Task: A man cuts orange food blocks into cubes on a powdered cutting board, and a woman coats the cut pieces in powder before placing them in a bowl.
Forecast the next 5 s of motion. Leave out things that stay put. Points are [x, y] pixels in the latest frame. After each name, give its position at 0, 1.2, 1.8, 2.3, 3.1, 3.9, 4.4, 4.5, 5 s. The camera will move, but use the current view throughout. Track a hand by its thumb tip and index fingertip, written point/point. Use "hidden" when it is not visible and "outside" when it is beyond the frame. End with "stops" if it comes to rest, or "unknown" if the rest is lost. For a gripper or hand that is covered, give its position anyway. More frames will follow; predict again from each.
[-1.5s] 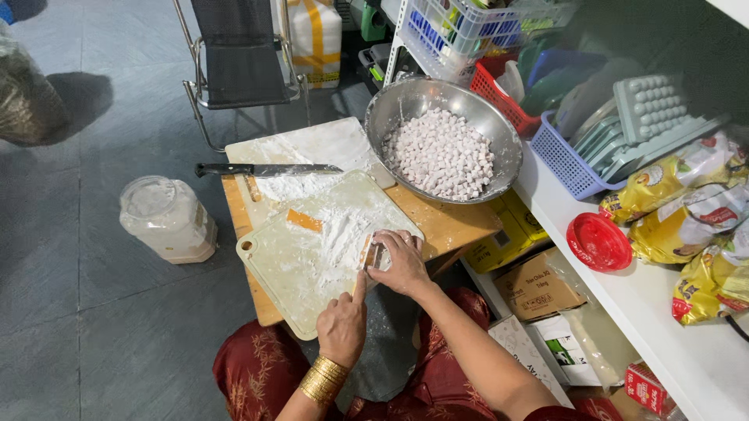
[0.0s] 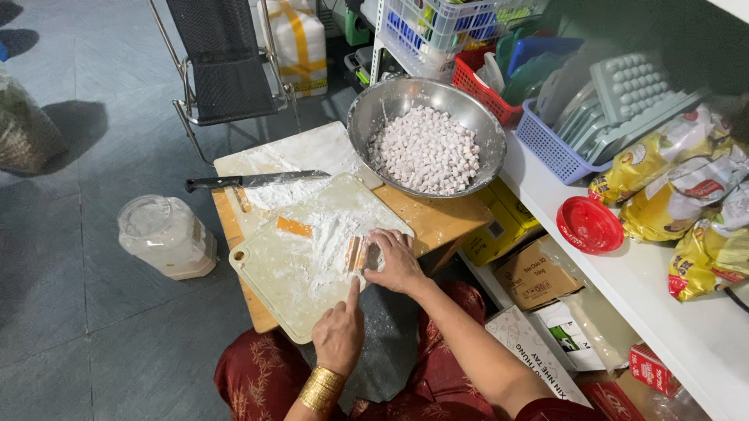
small orange-handled knife: [355, 284] [358, 281] [349, 280] [333, 295] [341, 301] [347, 295] [346, 290] [345, 290] [354, 289]
left hand: [355, 311]/[355, 280] [356, 307]/[357, 276] [352, 309]/[347, 276] [337, 321]/[329, 290] [345, 329]/[339, 298] [350, 326]/[346, 291] [348, 324]/[344, 287] [344, 324]/[342, 287] [353, 319]/[351, 286]
right hand: [368, 272]/[369, 240] [365, 271]/[368, 240] [365, 270]/[374, 237] [347, 252]/[369, 237] [360, 247]/[363, 234] [373, 255]/[374, 236] [362, 281]/[367, 234] [363, 279]/[364, 233] [376, 273]/[383, 229]

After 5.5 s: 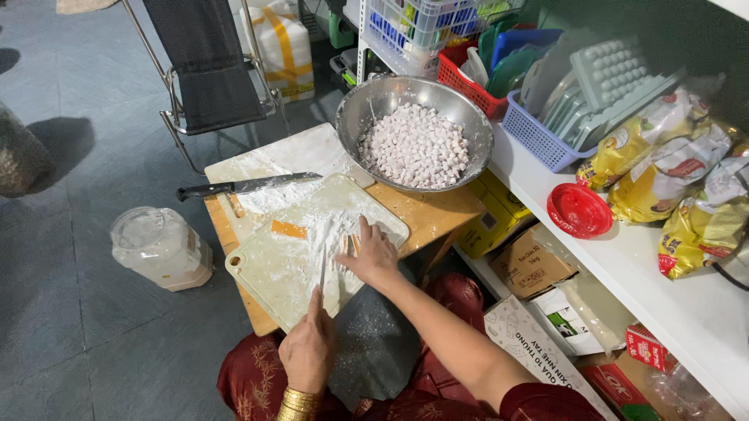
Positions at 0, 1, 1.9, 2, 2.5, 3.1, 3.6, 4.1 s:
small orange-handled knife: [320, 290] [334, 282] [345, 279] [348, 279] [350, 280] [343, 281] [356, 280] [346, 281]
bunch of cut orange food pieces: [352, 246] [367, 249] stops
left hand: [328, 315]/[316, 287] [337, 308]/[332, 280] [342, 308]/[342, 276] [347, 306]/[346, 276] [348, 308]/[349, 278] [345, 310]/[342, 277] [356, 308]/[355, 277] [341, 314]/[346, 278]
right hand: [335, 256]/[363, 217] [367, 263]/[368, 233] [361, 256]/[363, 234] [363, 256]/[363, 232] [362, 256]/[362, 237] stops

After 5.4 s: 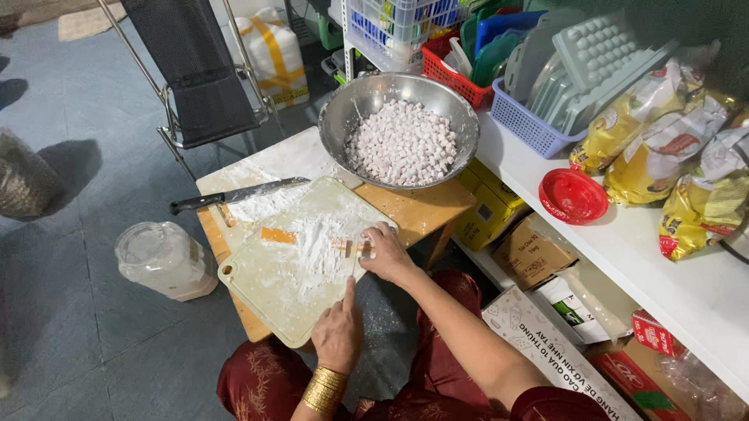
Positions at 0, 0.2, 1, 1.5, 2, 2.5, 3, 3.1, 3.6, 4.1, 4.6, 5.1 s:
right hand: [362, 260]/[363, 237] [366, 259]/[366, 240] [367, 261]/[366, 239] [370, 258]/[369, 239] [368, 258]/[370, 239] [373, 262]/[376, 239] stops

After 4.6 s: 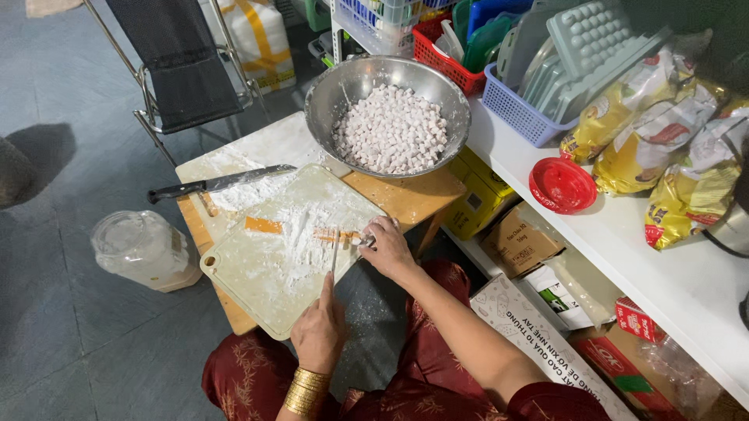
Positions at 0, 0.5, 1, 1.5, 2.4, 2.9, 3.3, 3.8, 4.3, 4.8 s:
small orange-handled knife: [331, 277] [345, 276] [343, 274] [332, 273] [341, 283] [343, 279] [347, 273] [347, 273] [322, 272] [289, 270]
bunch of cut orange food pieces: [339, 237] [339, 238] [339, 238] [339, 237] [339, 237] [339, 238] [340, 238] [340, 237] [340, 237] [322, 236]
left hand: [338, 302]/[328, 275] [347, 302]/[345, 274] [348, 300]/[342, 271] [336, 300]/[329, 271] [345, 309]/[340, 282] [345, 306]/[341, 278] [346, 299]/[346, 271] [346, 300]/[346, 271] [326, 298]/[318, 272] [290, 299]/[281, 275]
right hand: [361, 246]/[365, 235] [361, 245]/[366, 232] [360, 245]/[366, 237] [366, 241]/[370, 235] [357, 246]/[363, 232] [360, 245]/[363, 231] [362, 247]/[363, 230] [361, 246]/[364, 231] [352, 244]/[357, 224] [316, 250]/[319, 224]

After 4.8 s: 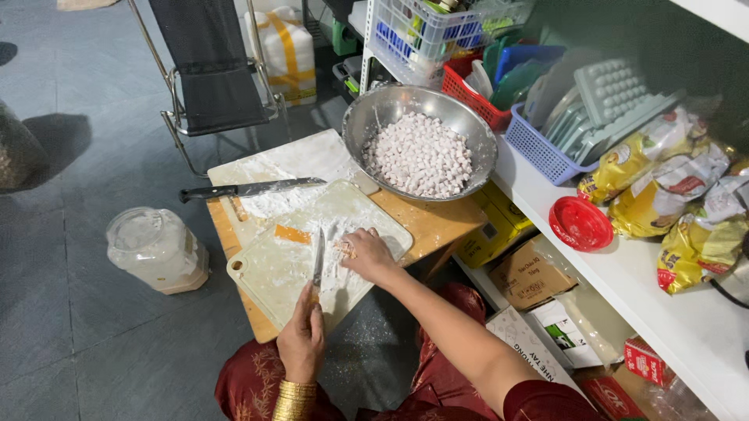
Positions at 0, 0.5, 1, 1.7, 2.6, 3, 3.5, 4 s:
bunch of cut orange food pieces: [348, 250] [343, 246] [346, 249] [352, 248] [348, 253] [354, 251] [358, 250] [370, 259]
right hand: [341, 264]/[344, 238] [349, 259]/[351, 247] [361, 256]/[355, 237] [357, 252]/[356, 236] [343, 266]/[340, 244] [356, 246]/[359, 249] [355, 249]/[351, 248] [359, 241]/[360, 232]

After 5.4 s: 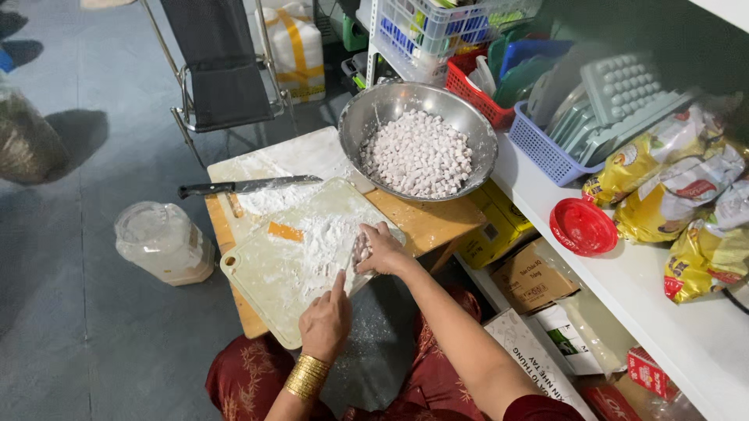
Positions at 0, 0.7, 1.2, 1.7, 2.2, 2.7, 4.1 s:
small orange-handled knife: [343, 276] [304, 274] [300, 280] stops
bunch of cut orange food pieces: [362, 249] [364, 243] [379, 248] [373, 249] [368, 255] [365, 256] [388, 291]
left hand: [345, 297]/[340, 273] [307, 294]/[300, 272] [378, 275]/[366, 239] [383, 255]/[380, 239] [382, 261]/[379, 244] [381, 263]/[380, 245] [381, 276]/[387, 258]
right hand: [358, 271]/[362, 226] [356, 253]/[364, 227] [383, 234]/[384, 226] [395, 260]/[393, 262] [394, 235]/[402, 227] [421, 251]/[416, 254] [368, 273]/[361, 277]

